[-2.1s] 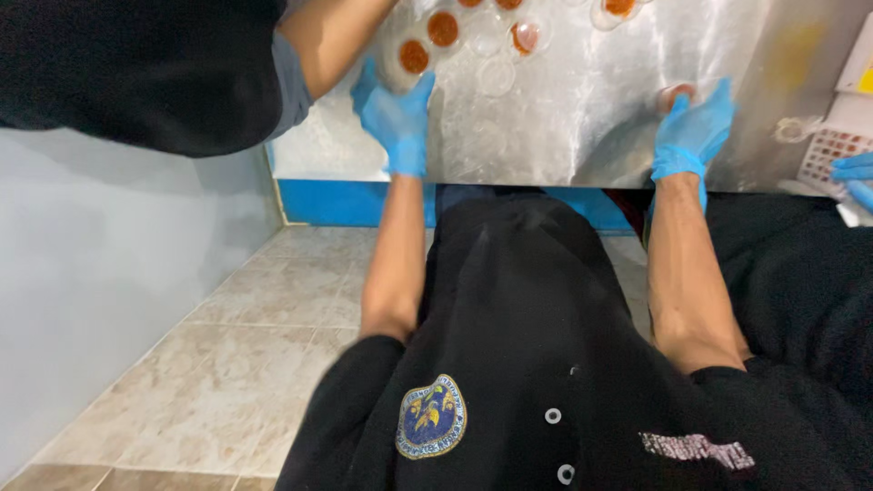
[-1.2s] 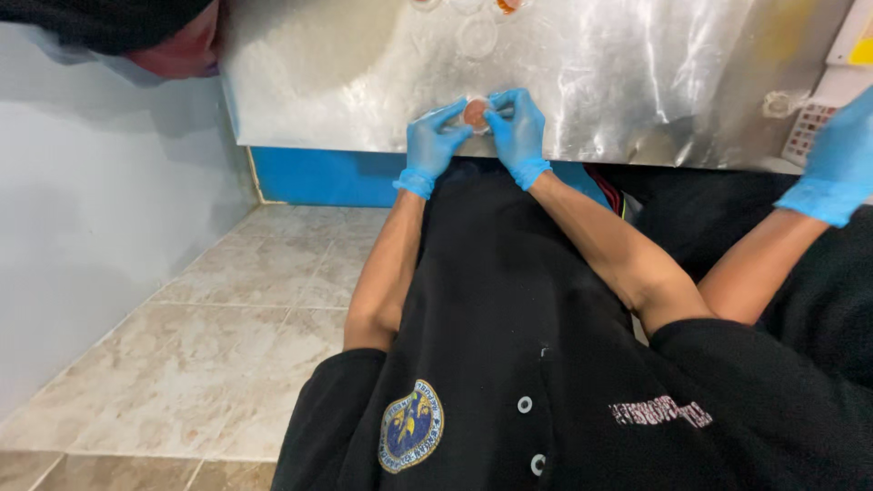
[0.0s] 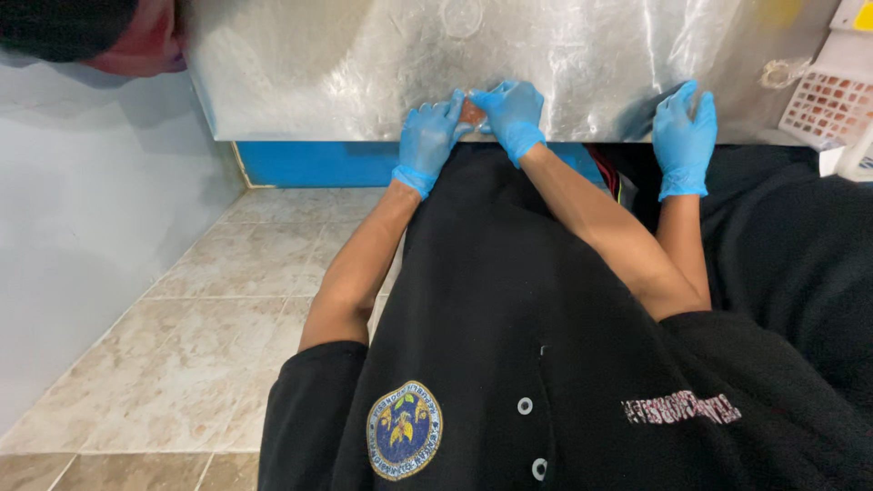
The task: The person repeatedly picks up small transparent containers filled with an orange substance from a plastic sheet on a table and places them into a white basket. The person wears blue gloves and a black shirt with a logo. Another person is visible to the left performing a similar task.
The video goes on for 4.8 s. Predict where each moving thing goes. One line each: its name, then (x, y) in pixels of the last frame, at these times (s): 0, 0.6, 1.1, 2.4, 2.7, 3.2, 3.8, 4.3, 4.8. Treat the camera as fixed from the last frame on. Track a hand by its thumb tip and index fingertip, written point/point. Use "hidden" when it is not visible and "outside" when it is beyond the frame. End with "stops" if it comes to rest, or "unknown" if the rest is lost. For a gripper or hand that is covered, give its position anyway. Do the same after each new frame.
small clear cup of orange sauce: (472, 112) (490, 106) (485, 112) (702, 20) hidden hidden hidden hidden hidden
small clear cup of orange sauce: hidden hidden hidden (492, 65) (473, 93) (474, 94) (483, 108) (478, 110) (485, 106)
clear round plastic lid: (472, 112) (490, 106) (484, 112) (702, 20) hidden hidden hidden hidden hidden
clear round plastic lid: (461, 15) (461, 15) (461, 15) (460, 87) (456, 111) (478, 96) (481, 108) (475, 111) (483, 107)
left hand: (475, 124)/(465, 85) (492, 118)/(488, 80) (494, 106)/(488, 87) (457, 89)/(453, 83) (464, 105)/(453, 90) (468, 96)/(462, 100) (472, 104)/(464, 89) (469, 108)/(462, 97) (472, 112)/(466, 104)
right hand: (470, 91)/(483, 102) (490, 113)/(501, 98) (480, 89)/(498, 90) (486, 91)/(503, 21) (473, 112)/(459, 67) (486, 80)/(476, 73) (493, 105)/(490, 84) (476, 95)/(487, 96) (480, 105)/(495, 92)

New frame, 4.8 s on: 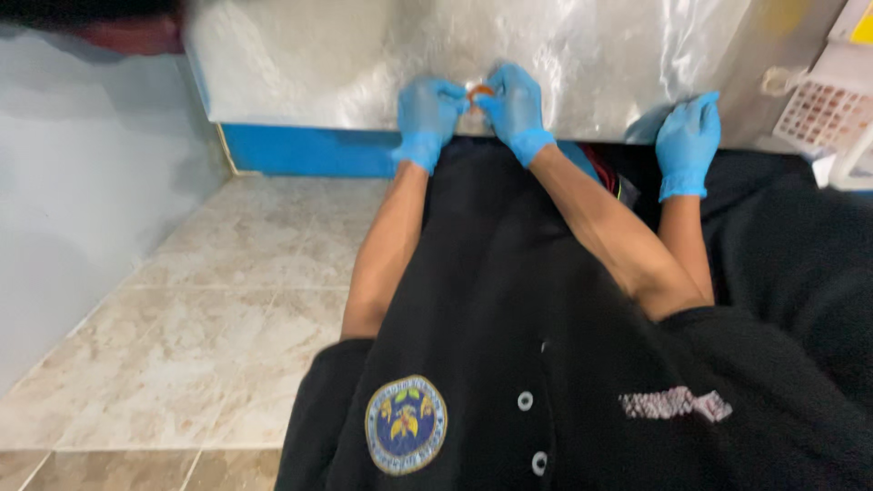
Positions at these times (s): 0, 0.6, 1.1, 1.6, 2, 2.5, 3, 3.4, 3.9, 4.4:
small clear cup of orange sauce: (479, 95) (487, 89) (535, 77) (542, 112) (531, 120) (475, 92) stops
clear round plastic lid: (479, 95) (485, 89) (522, 77) (536, 113) (529, 122) (475, 95) stops
left hand: (466, 102)/(459, 93) (484, 98)/(476, 56) (507, 101)/(498, 48) (517, 131)/(510, 90) (501, 141)/(498, 117) (464, 90)/(460, 81) (467, 84)/(461, 77) (470, 97)/(455, 84) (470, 84)/(464, 71) (475, 106)/(473, 67)
right hand: (474, 94)/(490, 82) (496, 96)/(490, 62) (540, 74)/(528, 45) (555, 110)/(541, 79) (545, 119)/(534, 96) (486, 85)/(482, 77) (484, 79)/(481, 71) (485, 98)/(489, 83) (489, 73)/(485, 69) (490, 83)/(487, 75)

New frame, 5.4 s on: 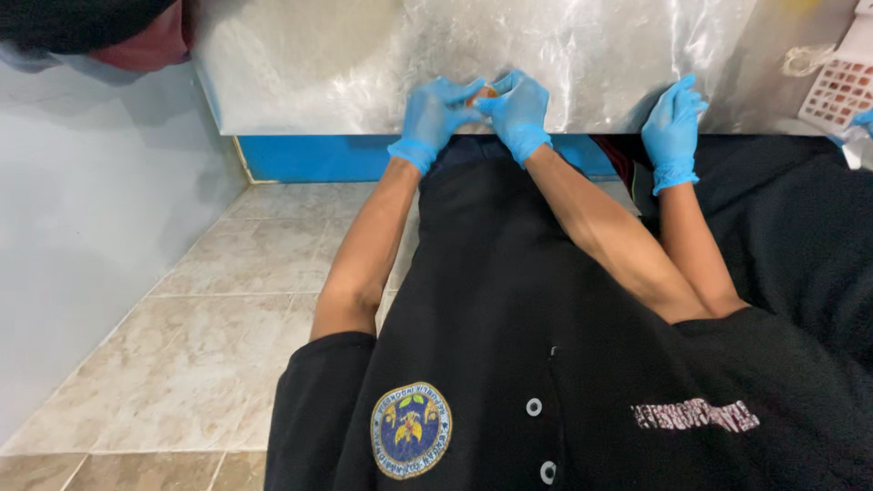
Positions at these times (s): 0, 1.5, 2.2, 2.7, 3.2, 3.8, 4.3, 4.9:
small clear cup of orange sauce: (483, 95) (809, 8) hidden hidden hidden hidden hidden hidden
small clear cup of orange sauce: hidden (427, 62) (453, 73) (458, 85) (457, 88) (459, 86) (461, 83) (469, 80)
clear round plastic lid: (483, 95) (809, 8) hidden hidden hidden hidden hidden hidden
clear round plastic lid: hidden (439, 102) (454, 92) (458, 85) (457, 88) (459, 86) (461, 83) (469, 80)
left hand: (486, 109)/(485, 79) (437, 83)/(443, 85) (439, 64)/(432, 60) (443, 78)/(441, 68) (452, 91)/(436, 68) (458, 87)/(449, 62) (457, 77)/(456, 57) (466, 84)/(450, 76)
right hand: (473, 97)/(493, 94) (457, 87)/(445, 72) (463, 84)/(467, 83) (461, 78)/(481, 75) (464, 81)/(485, 67) (456, 69)/(468, 70) (465, 88)/(479, 77) (465, 63)/(483, 62)

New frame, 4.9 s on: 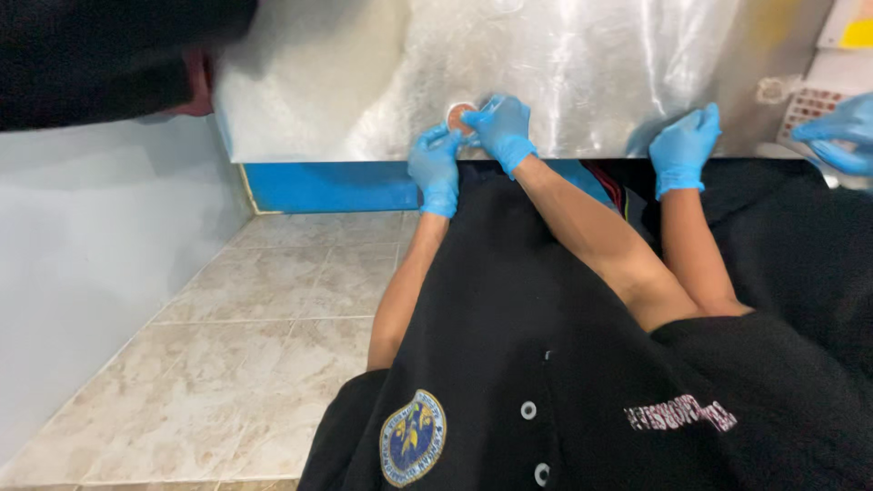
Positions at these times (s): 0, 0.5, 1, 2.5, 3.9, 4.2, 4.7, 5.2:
small clear cup of orange sauce: (462, 119) (642, 61) (702, 47) hidden hidden hidden hidden hidden
small clear cup of orange sauce: hidden outside (480, 80) (463, 119) (462, 117) (500, 120) (681, 105) (691, 116)
small clear cup of orange sauce: hidden hidden hidden hidden hidden (669, 62) (669, 62) (647, 71)
clear round plastic lid: (462, 119) (642, 61) (702, 47) hidden hidden hidden hidden hidden
clear round plastic lid: hidden outside (466, 128) (463, 119) (462, 117) (500, 120) (681, 105) (691, 116)
left hand: (460, 123)/(445, 116) outside (472, 111)/(477, 115) (458, 129)/(445, 110) (454, 107)/(450, 91) (509, 116)/(502, 104) (607, 67)/(614, 48) (567, 100)/(571, 59)
right hand: (459, 104)/(475, 104) (643, 56)/(628, 83) (489, 113)/(496, 30) (466, 122)/(468, 110) (450, 111)/(478, 110) (504, 117)/(508, 116) (703, 84)/(706, 82) (618, 73)/(669, 27)

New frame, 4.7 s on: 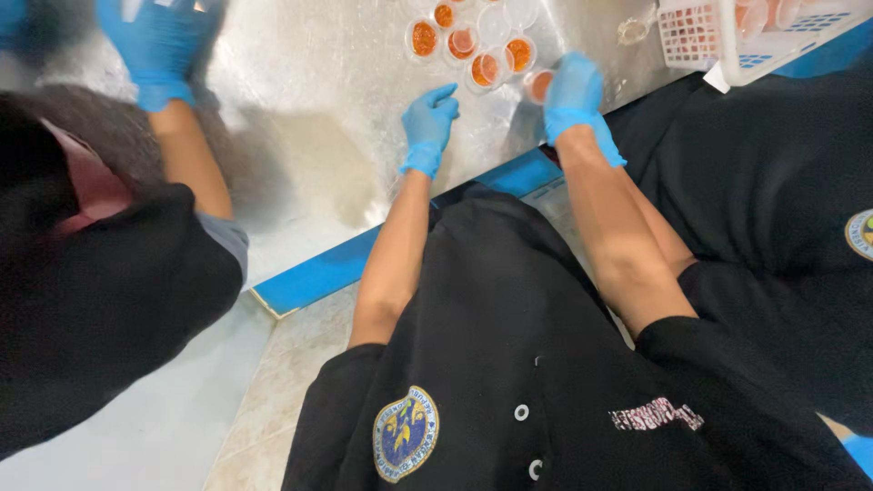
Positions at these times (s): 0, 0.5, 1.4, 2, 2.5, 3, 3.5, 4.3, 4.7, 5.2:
small clear cup of orange sauce: (486, 70) (486, 70) (410, 141) (403, 155) (410, 163) (410, 163) (471, 135) (606, 35) hidden hidden
small clear cup of orange sauce: (517, 56) (494, 74) (400, 102) (400, 102) (400, 102) (400, 102) (400, 102) (417, 145) (418, 150) (416, 154)
clear round plastic lid: hidden hidden (448, 139) (405, 154) (412, 163) (411, 163) (472, 135) (606, 35) hidden hidden
clear round plastic lid: hidden hidden (436, 92) (436, 92) (436, 92) (436, 92) (436, 92) (432, 150) (419, 150) (416, 153)
left hand: (459, 88)/(459, 68) (443, 128)/(429, 94) (436, 161)/(387, 119) (421, 164)/(391, 118) (408, 166)/(396, 165) (414, 165)/(403, 164) (451, 134)/(444, 125) (408, 140)/(398, 135) (416, 151)/(403, 138) (420, 156)/(408, 132)
right hand: (554, 58)/(556, 55) (474, 85)/(491, 32) (459, 139)/(444, 111) (409, 151)/(420, 137) (414, 151)/(418, 152) (400, 155)/(415, 160) (466, 130)/(481, 118) (437, 158)/(422, 143) (415, 147)/(422, 137) (418, 135)/(423, 142)

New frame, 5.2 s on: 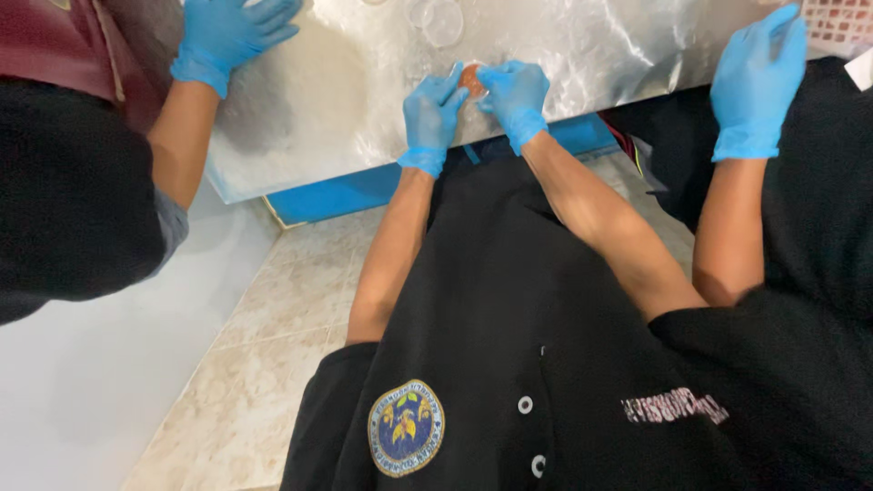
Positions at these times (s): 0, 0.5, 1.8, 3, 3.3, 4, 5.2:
small clear cup of orange sauce: (472, 80) (475, 74) outside hidden hidden hidden hidden
small clear cup of orange sauce: hidden hidden outside outside (450, 88) (468, 88) (489, 80)
clear round plastic lid: (472, 80) (475, 74) outside hidden hidden hidden hidden
clear round plastic lid: (442, 20) (442, 20) (463, 101) (389, 167) (430, 122) (469, 86) (485, 69)
left hand: (473, 84)/(466, 51) (472, 81)/(467, 57) (450, 92)/(445, 92) (397, 153)/(390, 152) (447, 102)/(434, 102) (467, 88)/(452, 73) (499, 67)/(500, 58)
right hand: (475, 58)/(479, 68) (457, 72)/(479, 69) (507, 64)/(532, 7) (397, 66)/(382, 31) (450, 128)/(450, 62) (476, 83)/(476, 74) (480, 81)/(504, 68)

